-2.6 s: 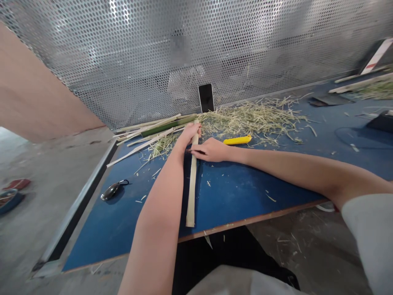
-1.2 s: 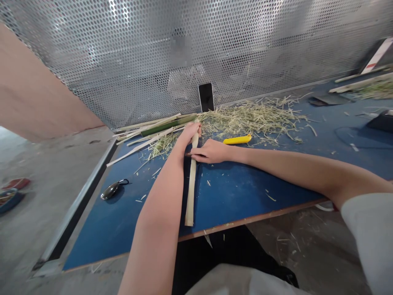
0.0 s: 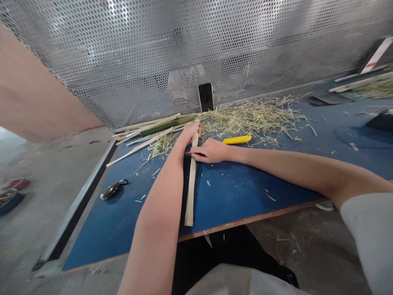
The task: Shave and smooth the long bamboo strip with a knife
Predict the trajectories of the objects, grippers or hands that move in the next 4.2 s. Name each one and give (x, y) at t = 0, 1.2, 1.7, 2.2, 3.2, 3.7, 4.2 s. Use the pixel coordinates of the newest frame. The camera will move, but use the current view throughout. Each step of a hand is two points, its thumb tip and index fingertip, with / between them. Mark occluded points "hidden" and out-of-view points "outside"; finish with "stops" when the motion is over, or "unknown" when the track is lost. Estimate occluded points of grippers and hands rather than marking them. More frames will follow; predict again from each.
small dark sandpaper piece: (197, 154) (198, 149) (198, 148) (198, 151) (198, 157) (195, 153) (188, 168)
right hand: (192, 155)/(191, 154) (193, 151)/(191, 150) (193, 150)/(193, 150) (193, 152)/(192, 152) (193, 158)/(192, 158) (192, 157)/(188, 154) (189, 171)/(190, 170)

